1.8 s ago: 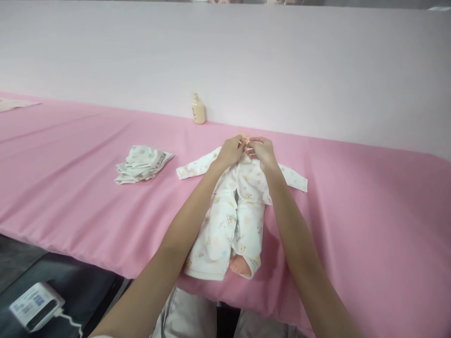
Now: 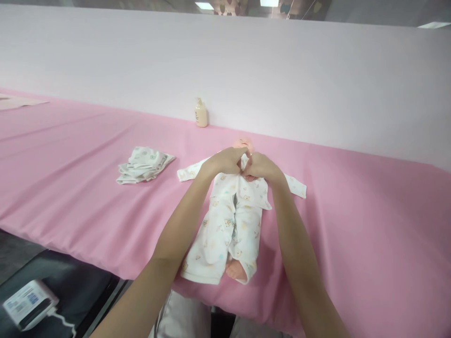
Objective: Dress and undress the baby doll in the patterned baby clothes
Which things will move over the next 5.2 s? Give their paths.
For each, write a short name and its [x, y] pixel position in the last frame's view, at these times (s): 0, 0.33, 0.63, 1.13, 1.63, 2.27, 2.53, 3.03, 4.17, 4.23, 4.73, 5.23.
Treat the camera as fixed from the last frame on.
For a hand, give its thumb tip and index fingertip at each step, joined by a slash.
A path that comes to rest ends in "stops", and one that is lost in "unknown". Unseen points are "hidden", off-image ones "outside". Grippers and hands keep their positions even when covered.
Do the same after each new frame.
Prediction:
patterned baby shirt: [242, 177] [241, 175] [240, 175] [240, 174] [269, 183] stops
patterned baby pants: [228, 233] [228, 233] [228, 233] [228, 233] [228, 233] [227, 234] [225, 240] [226, 249] [228, 267] [229, 270] [227, 327] outside
left hand: [239, 173]/[250, 160] [240, 168]/[250, 154] [239, 164]/[249, 153] [240, 171]/[240, 161] [210, 147]/[208, 140] [239, 184]/[240, 168] [232, 199]/[233, 189] [234, 228]/[230, 210] [216, 290]/[223, 253] [215, 284]/[222, 260] outside unknown
right hand: [246, 175]/[249, 176] [246, 174]/[243, 175] [246, 168]/[243, 168] [245, 166]/[243, 157] [300, 162]/[299, 156] [232, 178]/[239, 166] [237, 198]/[241, 186] [241, 216]/[244, 208] [240, 284]/[236, 258] [245, 284]/[235, 264] outside outside

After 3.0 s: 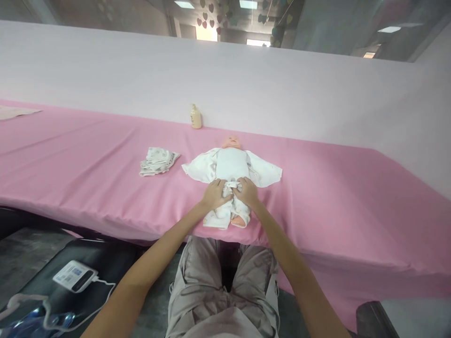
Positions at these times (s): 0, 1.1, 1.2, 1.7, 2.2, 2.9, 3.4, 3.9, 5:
patterned baby pants: [228, 205] [230, 213] [231, 213] [231, 240] [221, 242] [221, 207] [229, 206] [249, 211] [236, 176]
left hand: [232, 194]/[228, 185] [224, 227]/[226, 207] [223, 223]/[226, 211] [226, 263]/[226, 256] [205, 205]/[208, 222] unknown
right hand: [236, 188]/[237, 184] [238, 221]/[234, 207] [240, 220]/[234, 210] [235, 251]/[232, 246] [251, 222]/[242, 238] [247, 201]/[246, 199] [248, 202]/[252, 200] [244, 202]/[247, 203] [260, 158]/[264, 160]

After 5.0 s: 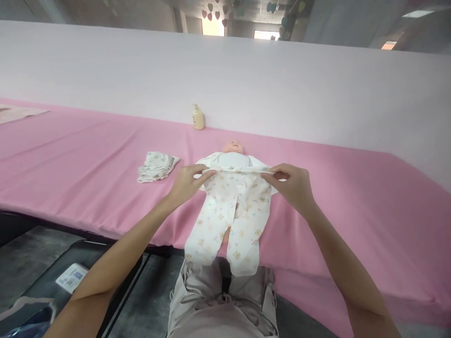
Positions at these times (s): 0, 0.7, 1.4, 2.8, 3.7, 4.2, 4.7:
baby doll: [233, 162] [233, 162] [233, 162] [233, 162] [233, 162] [232, 173] [232, 177]
patterned baby shirt: [256, 163] [256, 163] [256, 163] [256, 163] [256, 163] [251, 171] [250, 170]
patterned baby pants: [231, 214] [241, 226] [266, 177] hidden [138, 197] stops
left hand: [214, 171]/[213, 175] [229, 172]/[225, 159] [253, 239]/[261, 211] unknown
right hand: [264, 175]/[269, 177] [258, 170]/[260, 169] [285, 114]/[288, 101] [233, 260]/[226, 259] [246, 228]/[242, 227] [217, 160]/[218, 157] [216, 168]/[219, 159]

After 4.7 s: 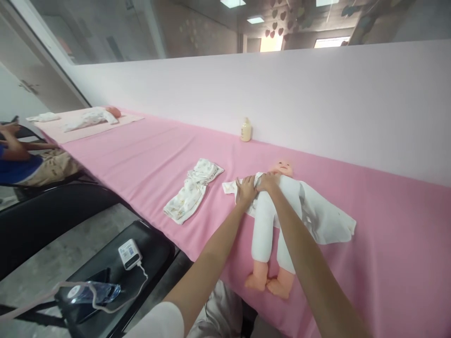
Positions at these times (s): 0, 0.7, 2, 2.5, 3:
baby doll: [277, 204] [299, 209] [281, 195] [253, 168] [236, 166]
patterned baby shirt: [307, 207] [274, 203] [303, 215] [299, 214] [298, 212]
left hand: [255, 186]/[257, 177] [249, 188]/[250, 180] [270, 196]/[263, 176] [240, 171]/[242, 162] [230, 166]/[230, 156]
right hand: [259, 187]/[263, 177] [294, 180]/[300, 169] [324, 215]/[322, 200] [284, 191]/[278, 187] [241, 173]/[243, 171]

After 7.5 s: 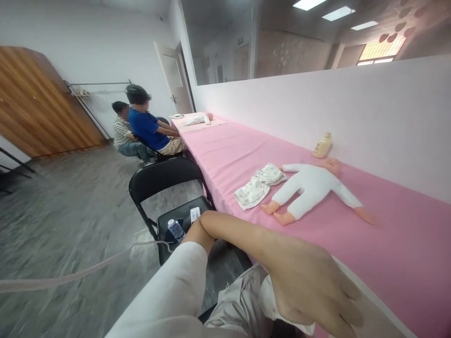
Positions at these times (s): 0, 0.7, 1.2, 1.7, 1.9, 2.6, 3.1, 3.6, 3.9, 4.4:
patterned baby shirt: [310, 305] outside outside [408, 316] outside [384, 270] [433, 267] outside outside [365, 322]
left hand: [318, 313]/[307, 321] [385, 276]/[410, 298] [436, 309]/[438, 313] outside outside [414, 242]/[408, 234] [405, 223]/[398, 222] [375, 242]/[401, 250] [315, 317]/outside [314, 321]/outside

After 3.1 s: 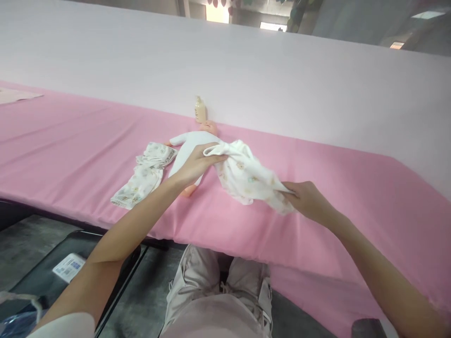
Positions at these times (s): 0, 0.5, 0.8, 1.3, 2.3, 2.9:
patterned baby shirt: [247, 175] [270, 185] [245, 232] [241, 223] [238, 210] [233, 170]
left hand: [228, 156]/[229, 157] [225, 177]/[236, 174] [220, 247]/[228, 259] [219, 250]/[231, 248] [232, 244]/[239, 225] [214, 257]/[229, 249]
right hand: [293, 188]/[281, 189] [329, 204]/[313, 202] [294, 237]/[273, 238] [256, 231]/[250, 224] [238, 235]/[231, 221] [240, 182]/[230, 177]

